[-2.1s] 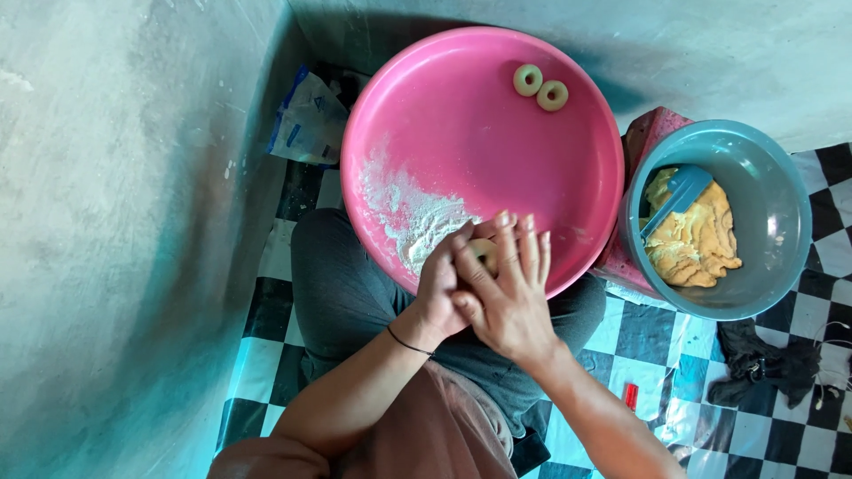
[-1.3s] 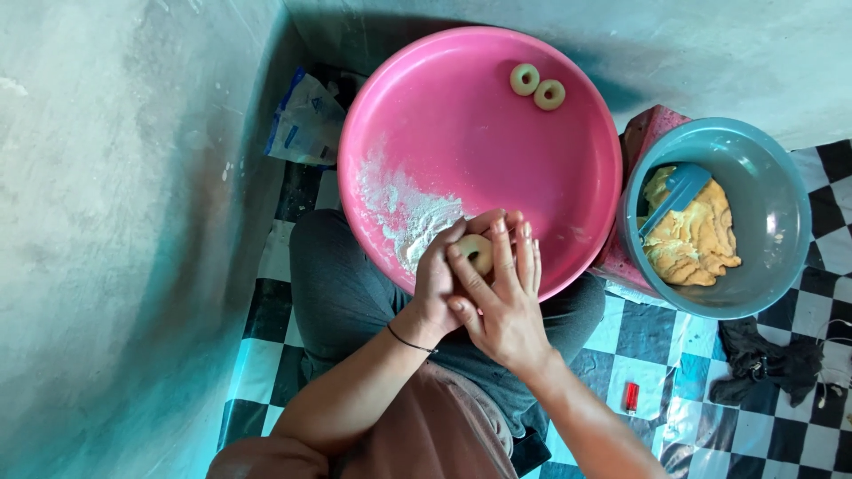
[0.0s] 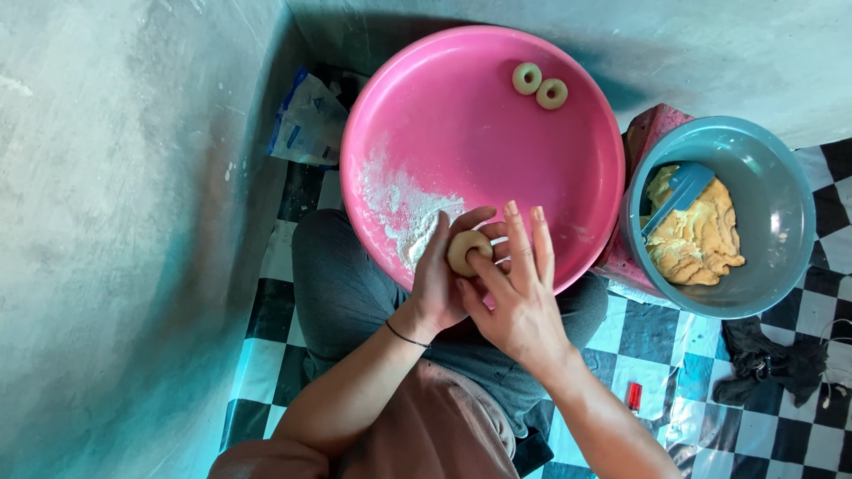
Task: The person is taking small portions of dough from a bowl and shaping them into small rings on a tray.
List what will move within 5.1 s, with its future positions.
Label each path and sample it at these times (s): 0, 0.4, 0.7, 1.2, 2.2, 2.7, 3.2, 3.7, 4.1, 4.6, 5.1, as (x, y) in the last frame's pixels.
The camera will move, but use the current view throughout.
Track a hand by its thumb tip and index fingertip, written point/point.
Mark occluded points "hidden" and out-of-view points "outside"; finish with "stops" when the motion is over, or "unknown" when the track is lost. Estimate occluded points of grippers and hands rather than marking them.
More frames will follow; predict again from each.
small dough ring: (470, 253) (469, 256) (466, 259) (469, 263) (468, 261) (470, 254) (468, 255) (473, 258) (465, 265) (484, 247) (481, 277)
left hand: (439, 215)/(487, 211) (453, 218)/(494, 218) (461, 224)/(502, 215) (463, 220)/(510, 211) (470, 217)/(512, 213) (462, 219)/(498, 216) (461, 218)/(495, 224) (472, 231)/(496, 189) (452, 214)/(481, 212) (498, 286)/(495, 201) (500, 319)/(512, 246)
right hand: (459, 274)/(469, 251) (474, 270)/(477, 248) (460, 284)/(467, 240) (474, 275)/(471, 230) (511, 271)/(492, 240) (458, 282)/(471, 251) (477, 269)/(484, 250) (484, 262)/(491, 232) (468, 269)/(473, 248) (530, 247)/(499, 229) (534, 250)/(483, 254)

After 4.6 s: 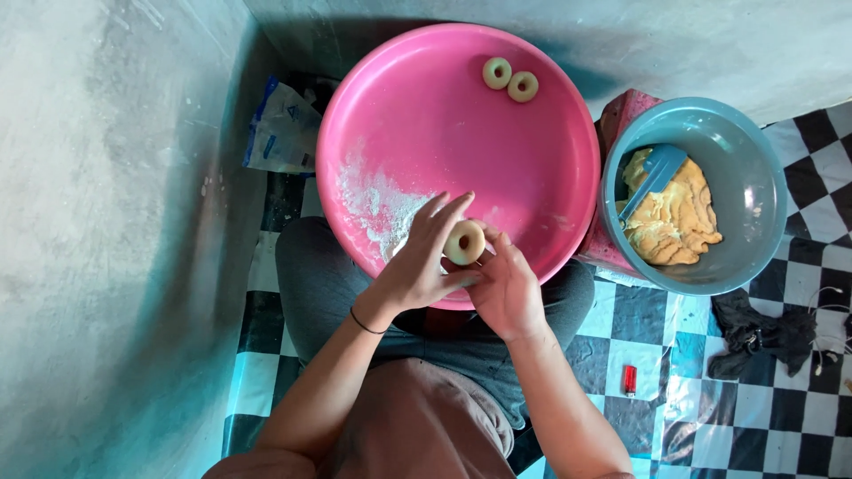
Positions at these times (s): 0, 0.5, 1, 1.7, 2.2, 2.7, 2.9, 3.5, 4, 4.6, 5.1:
small dough ring: (463, 242) (462, 272) (462, 277) (462, 275) (461, 276) (456, 277) (459, 287) (456, 290) (458, 290) (456, 282) (457, 280)
left hand: (480, 280)/(470, 196) (483, 313)/(489, 239) (490, 312)/(488, 249) (491, 302)/(478, 248) (489, 305)/(480, 248) (487, 312)/(477, 252) (480, 341)/(487, 263) (474, 344)/(484, 263) (479, 344)/(486, 264) (483, 329)/(478, 260) (482, 332)/(484, 255)
right hand: (510, 239)/(478, 223) (513, 241)/(463, 249) (509, 249)/(469, 222) (510, 248)/(480, 210) (511, 247)/(481, 213) (507, 254)/(483, 214) (499, 253)/(477, 212) (502, 250)/(474, 215) (498, 252)/(471, 215) (505, 246)/(475, 204) (508, 243)/(477, 202)

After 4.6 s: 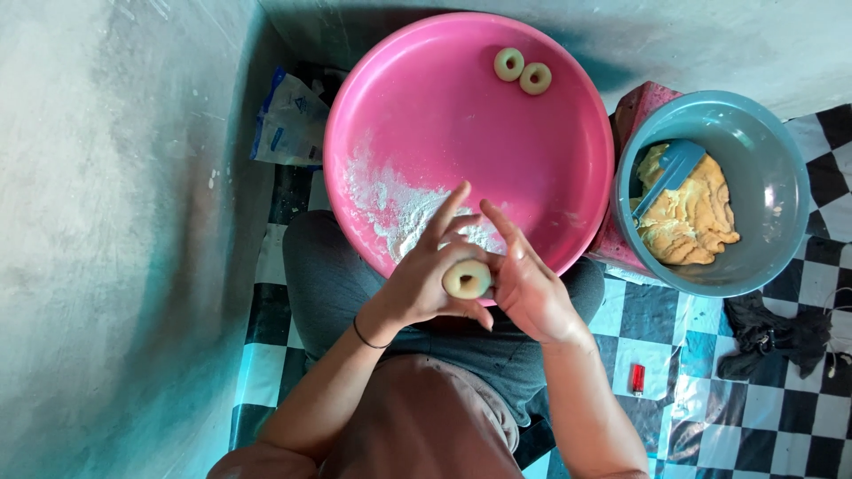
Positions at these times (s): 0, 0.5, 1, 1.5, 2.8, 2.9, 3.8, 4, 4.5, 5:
small dough ring: (466, 279) (467, 277) (470, 282) (471, 286) (465, 264) (465, 269) (471, 263) (479, 241) (540, 124) (533, 118)
left hand: (493, 327)/(489, 257) (491, 331)/(495, 252) (494, 337)/(503, 259) (484, 347)/(503, 255) (496, 316)/(490, 229) (494, 312)/(492, 237) (499, 298)/(493, 233) (490, 285)/(473, 204) (477, 282)/(470, 246) (480, 280)/(478, 250)
right hand: (518, 245)/(488, 200) (521, 242)/(490, 199) (523, 240)/(487, 203) (518, 244)/(487, 205) (524, 237)/(490, 209) (522, 236)/(488, 208) (524, 234)/(492, 206) (523, 214)/(489, 204) (577, 93)/(559, 108) (571, 88)/(574, 87)

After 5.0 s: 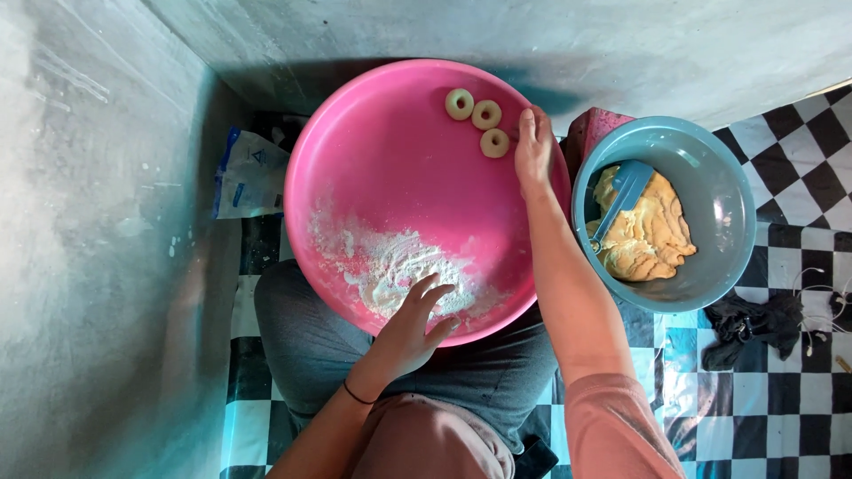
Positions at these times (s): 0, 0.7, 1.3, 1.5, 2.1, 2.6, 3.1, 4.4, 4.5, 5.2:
small dough ring: (494, 142) (509, 139) (515, 128) stops
left hand: (457, 320)/(452, 287) (455, 324)/(455, 300) (460, 334)/(461, 309) (457, 338)/(454, 308) (446, 332)/(452, 305) (391, 197)/(430, 180) (480, 206)/(498, 200) (617, 287)/(587, 265) stops
right hand: (527, 112)/(530, 108) (467, 169)/(472, 152) (495, 177)/(504, 160) (482, 170)/(503, 143) (473, 197)/(485, 174) (417, 298)/(421, 259) (574, 260)/(548, 252) (612, 247)/(612, 193) (609, 248)/(608, 192) (615, 226)/(617, 212)

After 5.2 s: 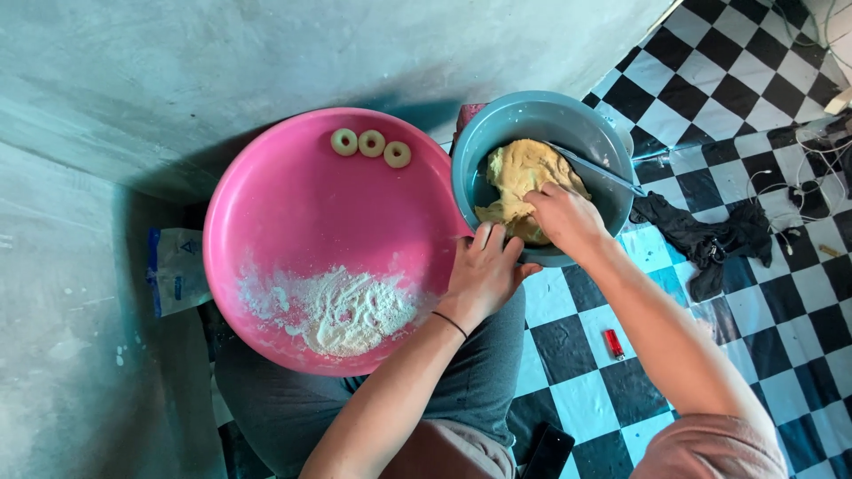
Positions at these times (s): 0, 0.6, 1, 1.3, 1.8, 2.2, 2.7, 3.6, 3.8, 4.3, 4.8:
small lump of dough: hidden (547, 200) (566, 175) (414, 255) (387, 274) (368, 288) (343, 306) hidden hidden hidden hidden
left hand: (539, 264)/(509, 254) (540, 264)/(511, 252) (533, 256)/(527, 247) (395, 217)/(423, 212) (352, 295)/(377, 247) (301, 291)/(328, 259) (304, 274)/(328, 297) (322, 283)/(350, 253) (339, 277)/(355, 275) (298, 286)/(330, 244) (395, 274)/(402, 269)
right hand: (534, 211)/(531, 198) (530, 206)/(526, 190) (550, 191)/(546, 160) (422, 277)/(406, 235) (323, 320)/(314, 266) (302, 315)/(295, 259) (330, 272)/(306, 246) (333, 247)/(336, 200) (333, 260)/(324, 215) (284, 369)/(276, 302) (389, 247)/(383, 206)

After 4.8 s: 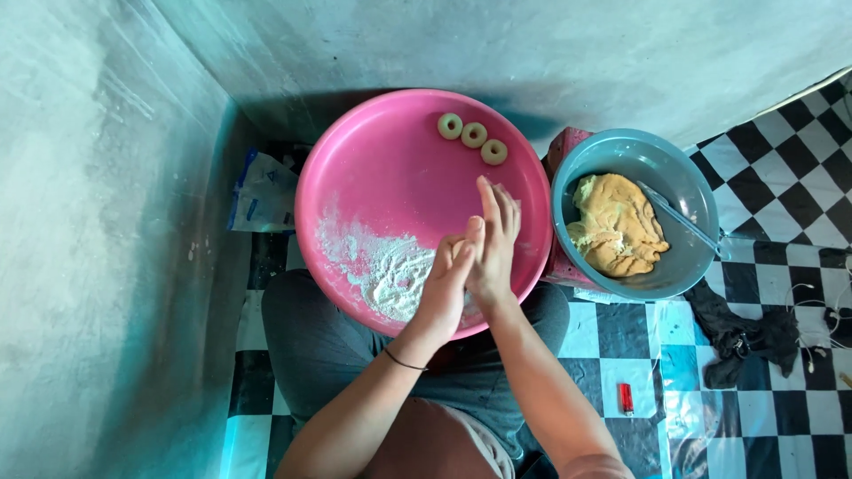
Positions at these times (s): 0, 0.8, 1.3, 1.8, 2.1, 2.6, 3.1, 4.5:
left hand: (471, 246)/(474, 245) (423, 241)/(443, 227) (432, 253)/(444, 234) (434, 229)/(455, 224) (427, 235)/(437, 220) (366, 222)/(412, 198) (397, 229)/(413, 223) (387, 232)/(418, 209)
right hand: (473, 220)/(479, 181) (613, 237)/(613, 227) (642, 219)/(639, 218) (447, 280)/(426, 251) (461, 240)/(451, 218) (354, 292)/(366, 226) (412, 210)/(411, 179) (379, 250)/(371, 202)

